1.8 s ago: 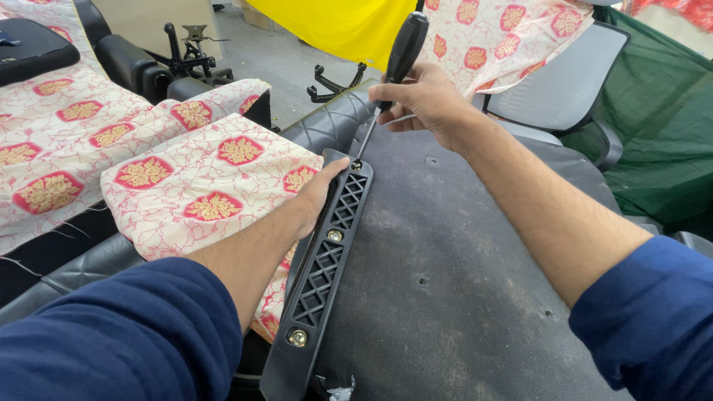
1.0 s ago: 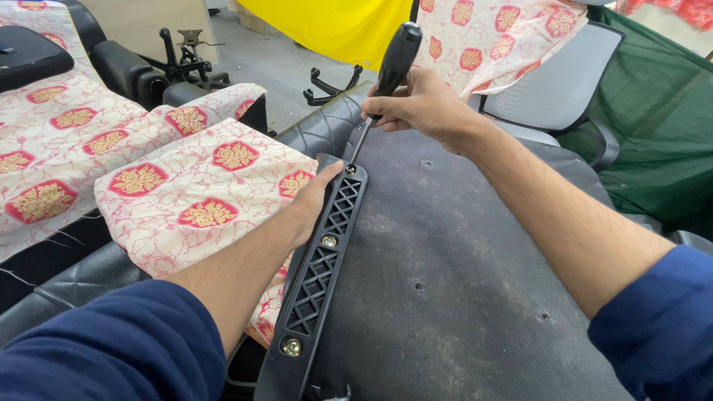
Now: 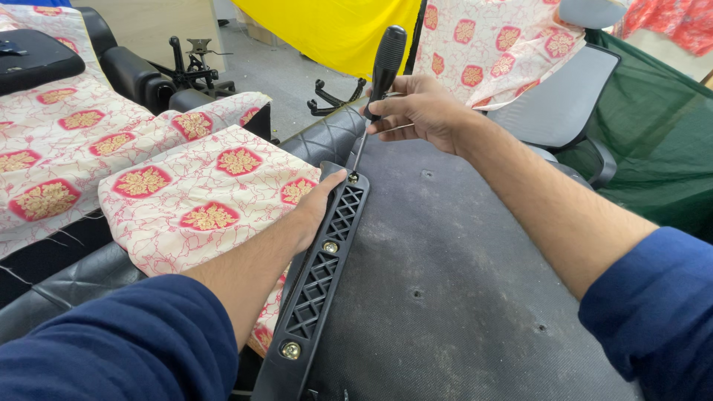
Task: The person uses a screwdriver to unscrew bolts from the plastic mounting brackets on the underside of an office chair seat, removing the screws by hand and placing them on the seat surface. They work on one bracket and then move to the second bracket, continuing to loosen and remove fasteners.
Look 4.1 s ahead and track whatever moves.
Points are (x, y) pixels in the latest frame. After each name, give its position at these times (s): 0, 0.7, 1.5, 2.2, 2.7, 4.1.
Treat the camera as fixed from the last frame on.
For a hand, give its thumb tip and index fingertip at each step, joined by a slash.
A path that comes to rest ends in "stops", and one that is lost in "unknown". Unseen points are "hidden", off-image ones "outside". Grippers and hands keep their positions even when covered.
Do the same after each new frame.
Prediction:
black-handled screwdriver: (377, 98) (431, 146) (418, 223) (422, 209) (399, 99) (379, 108)
left hand: (347, 173)/(355, 199) (348, 181)/(322, 163) (350, 186)/(349, 180) (346, 177)/(322, 170) (350, 176)/(356, 194) (349, 176)/(358, 195)
right hand: (371, 106)/(371, 100) (421, 132)/(424, 145) (407, 206)/(412, 218) (414, 184)/(415, 200) (395, 99)/(400, 74) (366, 116)/(377, 102)

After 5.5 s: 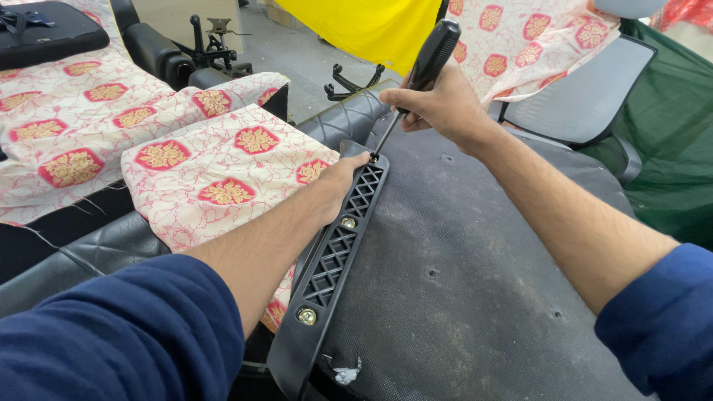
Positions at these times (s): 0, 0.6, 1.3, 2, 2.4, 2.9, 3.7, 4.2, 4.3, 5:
black-handled screwdriver: (413, 89) (400, 83) (401, 86) (412, 93) (404, 92) (411, 92) (394, 89) (401, 90) stops
right hand: (385, 96)/(399, 97) (381, 93)/(396, 85) (386, 98)/(400, 87) (390, 106)/(412, 109) (395, 99)/(395, 91) (396, 96)/(402, 91) (387, 104)/(387, 92) (389, 100)/(389, 91) (394, 102)/(389, 91) (390, 101)/(396, 99)

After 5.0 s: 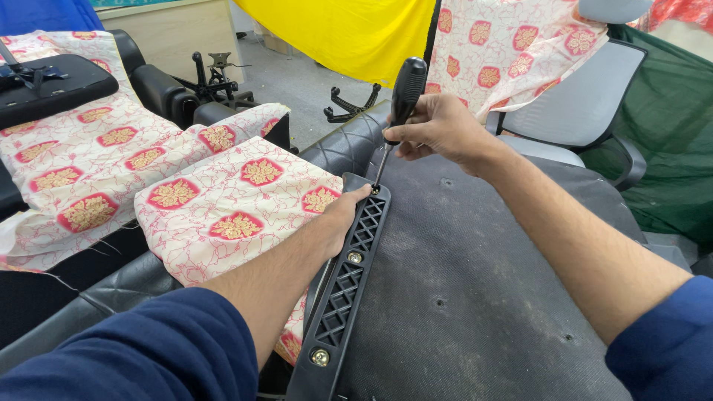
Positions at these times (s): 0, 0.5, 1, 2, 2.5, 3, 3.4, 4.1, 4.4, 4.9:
right hand: (388, 134)/(393, 131) (390, 134)/(387, 122) (385, 132)/(393, 125) (381, 136)/(395, 128) (383, 135)/(389, 125) (390, 137)/(389, 125) (384, 135)/(390, 116) (399, 135)/(397, 121) (385, 134)/(395, 121) (388, 140)/(387, 128)

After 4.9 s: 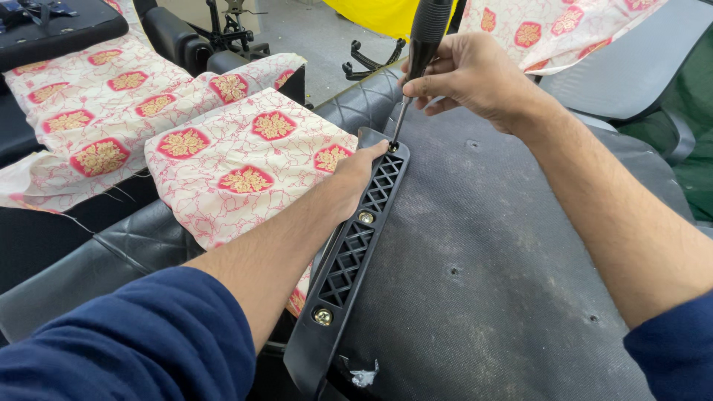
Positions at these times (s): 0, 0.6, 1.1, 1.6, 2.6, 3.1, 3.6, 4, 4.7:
black-handled screwdriver: (416, 69) (425, 72) (433, 73) (416, 73) (445, 69) (479, 186) (451, 216) (449, 224) (462, 221)
left hand: (386, 142)/(391, 163) (385, 144)/(391, 164) (384, 145)/(391, 165) (384, 146)/(390, 165) (382, 142)/(393, 164) (391, 143)/(395, 160) (398, 164)/(375, 160) (449, 217)/(416, 182) (474, 259)/(467, 206)
right hand: (408, 90)/(408, 76) (417, 84)/(416, 70) (409, 83)/(419, 71) (402, 84)/(416, 77) (436, 59)/(439, 62) (462, 157)/(470, 180) (437, 196)/(459, 207) (456, 216)/(459, 220) outside

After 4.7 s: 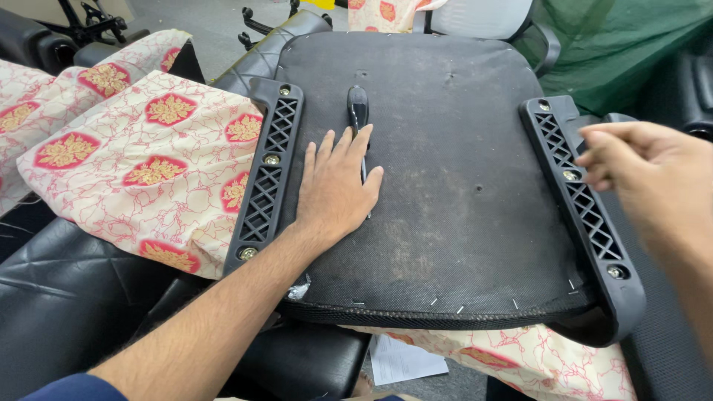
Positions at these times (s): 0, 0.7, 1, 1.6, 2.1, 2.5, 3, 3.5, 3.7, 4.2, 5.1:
black-handled screwdriver: (360, 131) (360, 131) (360, 131) (360, 131) (360, 131) (360, 131) (360, 131) (360, 131) (360, 131) (360, 131) (444, 174)
small metal bolt: hidden hidden hidden hidden (438, 207) (425, 222) (424, 204) (440, 196) (399, 190) (366, 178) (467, 212)
left hand: (378, 171)/(363, 125) (389, 177)/(372, 133) (386, 177)/(370, 135) (375, 168)/(356, 128) (444, 221)/(449, 210) (425, 233)/(426, 222) (427, 213)/(418, 208) (446, 203)/(424, 203) (411, 189)/(395, 189) (374, 182)/(357, 179) (468, 223)/(454, 221)
right hand: (601, 137)/(589, 140) (602, 308)/(604, 310) (573, 293)/(576, 297) (663, 221)/(658, 225) (447, 213)/(436, 211) (428, 234)/(420, 231) (463, 220)/(458, 205) (475, 209)/(473, 200) (477, 206)/(473, 197) (469, 203)/(465, 196) (429, 149)/(433, 163)

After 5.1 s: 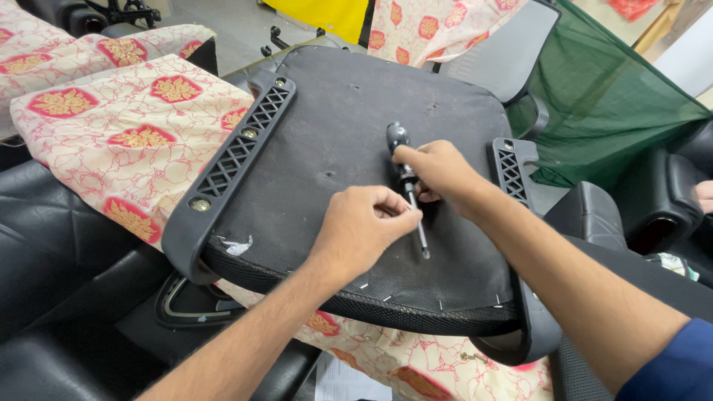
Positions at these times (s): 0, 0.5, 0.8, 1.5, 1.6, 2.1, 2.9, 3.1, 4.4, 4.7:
black-handled screwdriver: (408, 184) (492, 123) (492, 114) (482, 90) (481, 90) (467, 95) (499, 72) (466, 133) (465, 157) (463, 158)
small metal bolt: (413, 208) (428, 172) (435, 187) (436, 178) (435, 179) (435, 180) (430, 181) stops
left hand: (412, 218)/(402, 217) (430, 181)/(425, 169) (437, 191)/(436, 179) (439, 191)/(434, 179) (438, 190)/(432, 180) (440, 188)/(432, 183) (436, 188)/(428, 181) (440, 187)/(431, 172) (438, 193)/(437, 183) (439, 193)/(428, 184)
right hand: (395, 155)/(399, 171) (510, 97)/(496, 108) (512, 90)/(499, 96) (502, 78)/(497, 66) (499, 78)/(494, 66) (468, 106)/(459, 89) (494, 69)/(482, 66) (456, 141)/(454, 125) (454, 162)/(450, 145) (453, 162)/(450, 146)

